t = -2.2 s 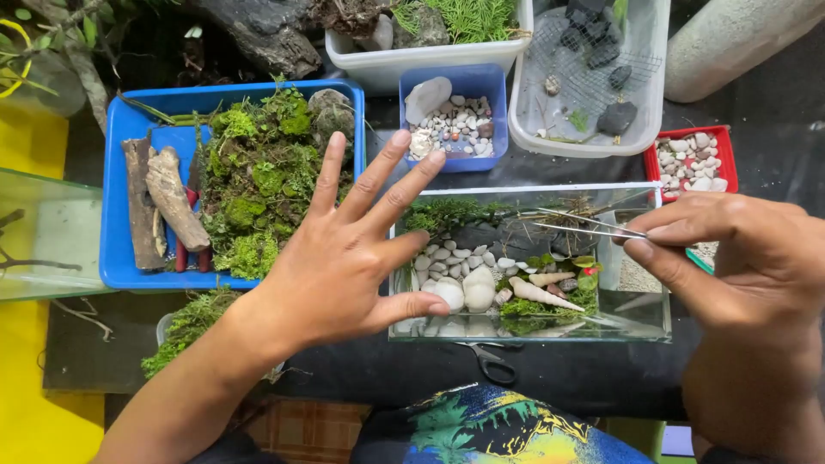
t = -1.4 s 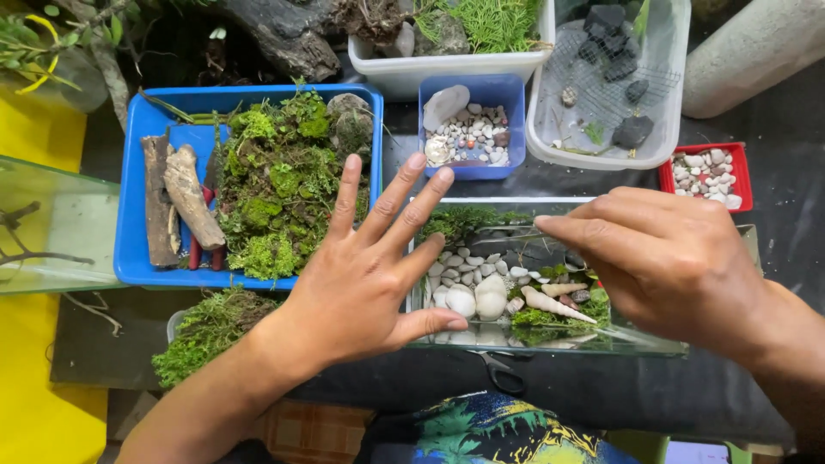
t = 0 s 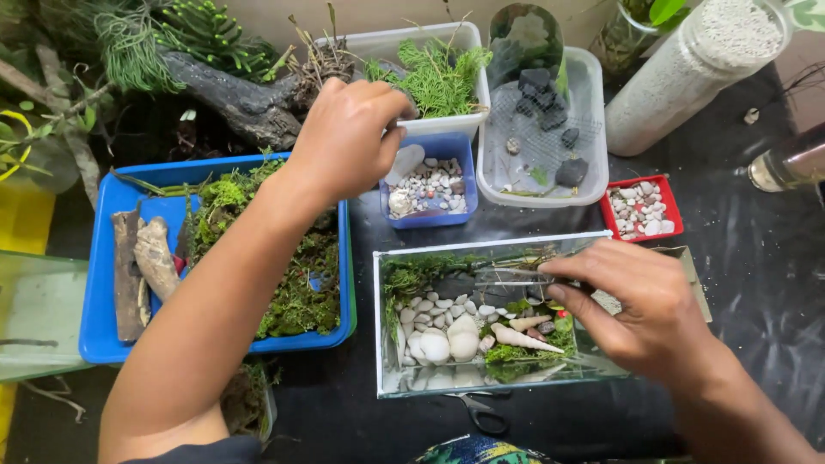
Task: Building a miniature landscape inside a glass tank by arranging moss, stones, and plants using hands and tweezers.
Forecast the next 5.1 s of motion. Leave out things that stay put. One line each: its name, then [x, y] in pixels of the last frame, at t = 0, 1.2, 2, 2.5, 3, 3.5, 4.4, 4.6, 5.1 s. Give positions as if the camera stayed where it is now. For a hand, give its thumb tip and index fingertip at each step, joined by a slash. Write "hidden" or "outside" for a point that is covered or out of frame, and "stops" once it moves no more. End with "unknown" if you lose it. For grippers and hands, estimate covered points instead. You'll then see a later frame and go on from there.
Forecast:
green fern-like sprig: [436, 80] [436, 80] [436, 80] [436, 80] [436, 80] [449, 84] [379, 0] outside [436, 62]
left hand: [398, 125]/[406, 121] [408, 60]/[407, 65] [366, 75]/[372, 80] [431, 96]/[428, 63] [423, 54]/[415, 52] [443, 85]/[434, 66] outside outside [436, 55]/[430, 53]
right hand: [545, 290]/[544, 273] [537, 287]/[535, 271] [536, 284]/[535, 268] stops

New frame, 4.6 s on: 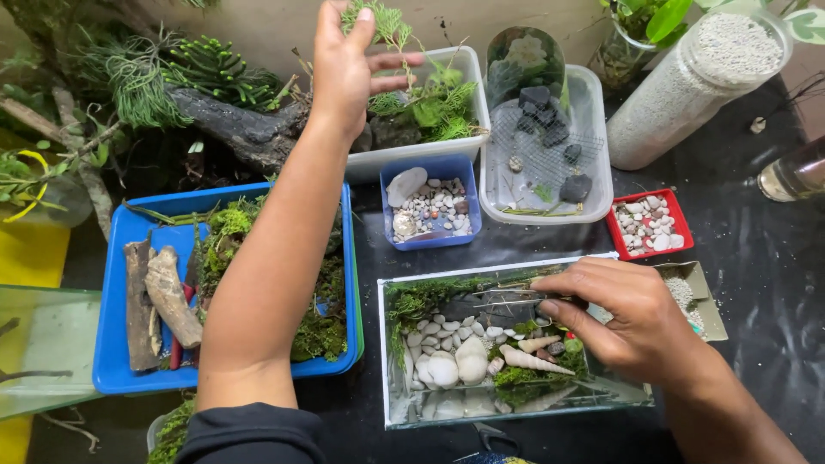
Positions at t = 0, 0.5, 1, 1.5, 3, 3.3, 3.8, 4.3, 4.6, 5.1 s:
metal tweezers: [516, 296] [515, 298] [514, 297] [602, 240] [544, 241] [587, 217] [562, 247] [579, 229] [563, 243] [594, 254]
green fern-like sprig: [384, 23] [436, 85] [401, 32] [465, 145] [526, 294] [490, 237] [487, 218] [485, 224] [495, 223] [515, 231]
left hand: [367, 17]/outside [436, 81]/[430, 79] [392, 24]/[393, 30] [476, 148]/[468, 144] [500, 278]/[524, 225] [461, 239]/[470, 198] [464, 229]/[462, 197] [460, 231]/[458, 200] [466, 236]/[467, 202] [432, 243]/[439, 219]
right hand: [541, 309]/[538, 288] [539, 308]/[536, 290] [541, 309]/[534, 291] [620, 259]/[613, 242] [539, 267]/[530, 233] [603, 247]/[593, 231] [574, 275]/[569, 259] [586, 256]/[587, 243] [570, 262]/[573, 246] [593, 262]/[600, 254]

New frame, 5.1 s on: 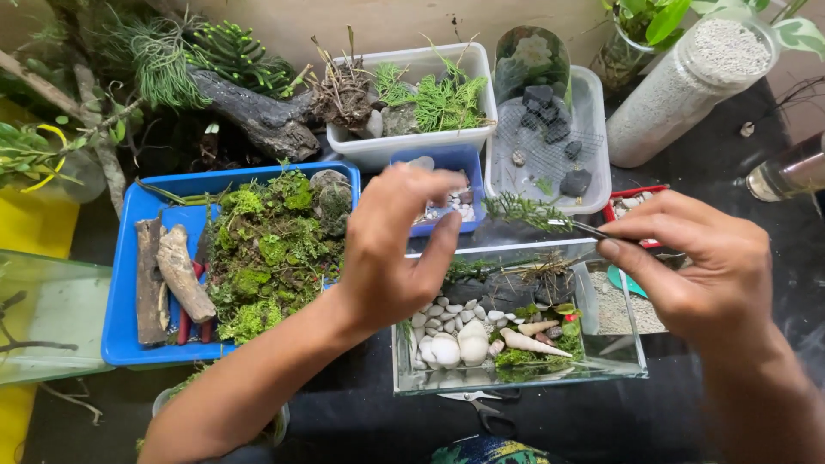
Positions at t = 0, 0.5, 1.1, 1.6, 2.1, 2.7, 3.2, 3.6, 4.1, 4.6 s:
metal tweezers: [599, 233] [621, 262] [587, 269] [580, 256] [574, 259] [582, 260] [564, 262] stops
green fern-like sprig: [526, 211] [548, 239] [529, 260] [520, 259] [517, 262] [528, 260] [514, 266] [506, 265] stops
left hand: [453, 213]/[462, 189] [448, 320]/[442, 330] [461, 316]/[460, 318] [455, 314]/[454, 314] [458, 313]/[461, 303] [465, 288]/[451, 295] [456, 261]/[486, 231] [445, 256]/[491, 194] [429, 306]/[471, 278] [422, 298]/[475, 269]
right hand: [598, 240]/[605, 233] [619, 264]/[628, 262] [598, 273]/[601, 270] [592, 259]/[592, 256] [584, 255]/[585, 253] [591, 255]/[595, 252] [596, 252]/[581, 257] [571, 256]/[576, 258] stops

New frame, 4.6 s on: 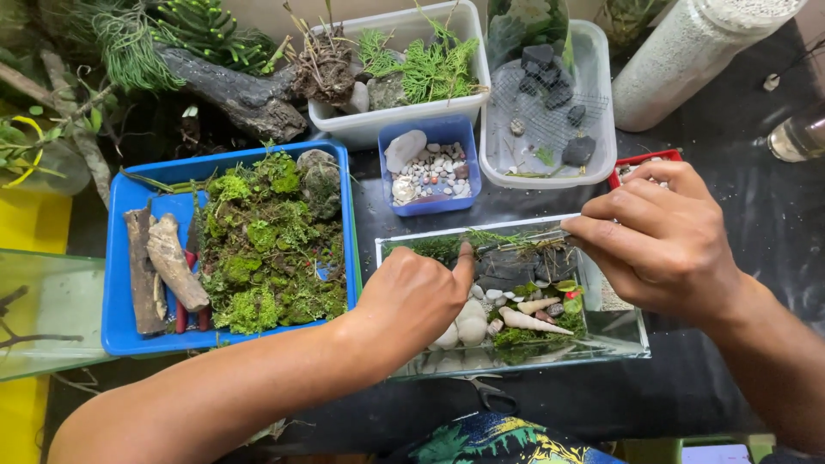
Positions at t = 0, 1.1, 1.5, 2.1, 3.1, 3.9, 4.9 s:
metal tweezers: [554, 233] [573, 233] [578, 234] [579, 257] [578, 253] [579, 246] [588, 244]
green fern-like sprig: [500, 241] [516, 239] [516, 241] [511, 250] [518, 248] [521, 240] [519, 236]
left hand: [415, 278]/[470, 246] [437, 259]/[509, 240] [446, 265]/[487, 245] [437, 271]/[474, 254] [437, 273]/[466, 263] [445, 269]/[472, 246] [423, 266]/[475, 245]
right hand: [563, 230]/[568, 227] [580, 228]/[587, 226] [584, 227]/[588, 223] [593, 269]/[595, 256] [585, 253]/[604, 254] [590, 246]/[607, 248] [596, 244]/[615, 249]

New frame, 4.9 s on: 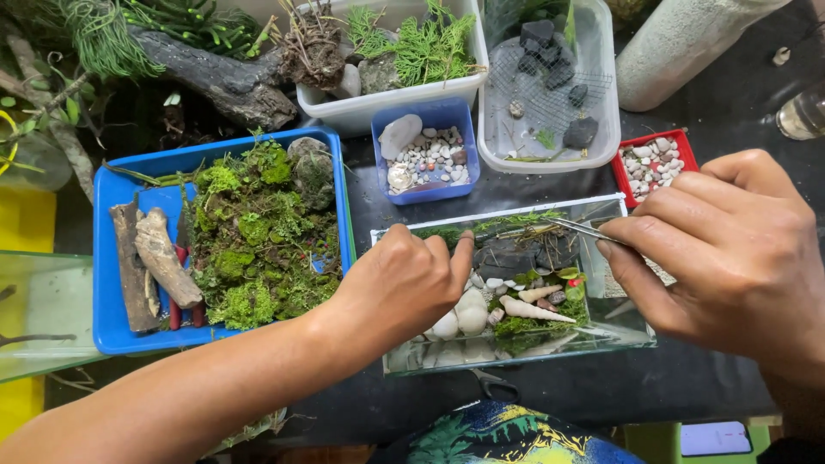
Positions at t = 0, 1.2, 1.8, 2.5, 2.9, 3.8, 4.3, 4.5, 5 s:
metal tweezers: [588, 231] [562, 232] [552, 230] [551, 226] [545, 228] [623, 214] [510, 277] [531, 266] [559, 306]
green fern-like sprig: [516, 223] [502, 229] [495, 227] [490, 223] [492, 226] [528, 242] [500, 245] [502, 238] [497, 257]
left hand: [417, 256]/[471, 233] [422, 262]/[482, 241] [412, 260]/[467, 233] [412, 268]/[447, 246] [410, 269]/[441, 250] [403, 282]/[413, 296] [372, 258]/[351, 280] [368, 267]/[363, 264] [449, 268]/[474, 210]
right hand: [596, 231]/[616, 236] [572, 232]/[587, 237] [560, 229]/[577, 234] [558, 227]/[574, 229] [554, 226]/[568, 231] [626, 229]/[619, 201] [532, 225]/[541, 247] [522, 230]/[526, 227] [517, 254]/[501, 246]

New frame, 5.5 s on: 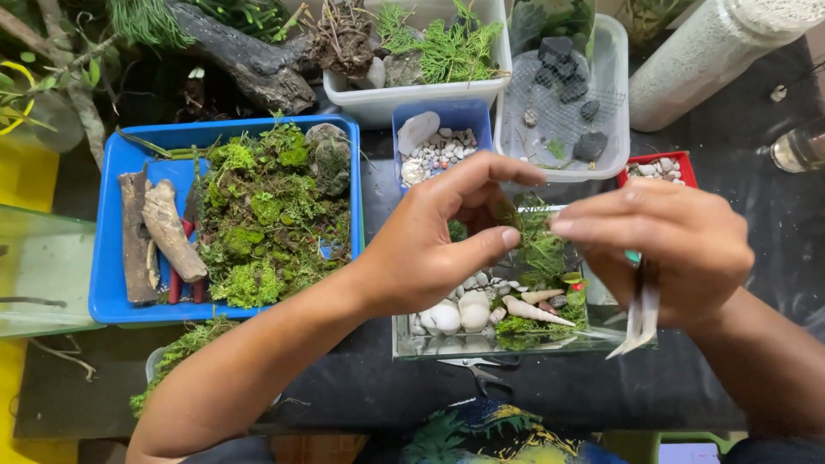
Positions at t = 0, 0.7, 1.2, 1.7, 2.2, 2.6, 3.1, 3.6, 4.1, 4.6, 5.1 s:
metal tweezers: [644, 307] [580, 229] [516, 252] [581, 221] [586, 232] [578, 235] [591, 241] [583, 238] [579, 284] [541, 240] [541, 238]
green fern-like sprig: [536, 242] [519, 216] [488, 228] [505, 220] [538, 232] hidden hidden hidden hidden hidden hidden
left hand: [517, 232]/[544, 186] [472, 228]/[476, 216] [479, 242]/[498, 175] [489, 237]/[512, 189] [493, 202]/[499, 211] [492, 199]/[496, 213] [524, 202]/[517, 222] [512, 199]/[525, 205] [514, 203]/[535, 200] [502, 206]/[523, 202] [498, 204]/[513, 214]
right hand: [579, 235]/[558, 230] [547, 201]/[551, 202] [539, 204]/[523, 219] [595, 232]/[591, 215] [614, 244]/[606, 225] [617, 238]/[606, 237] [627, 255]/[612, 251] [616, 249]/[607, 242] [605, 300]/[595, 277] [565, 255]/[572, 284] [574, 246]/[575, 276]

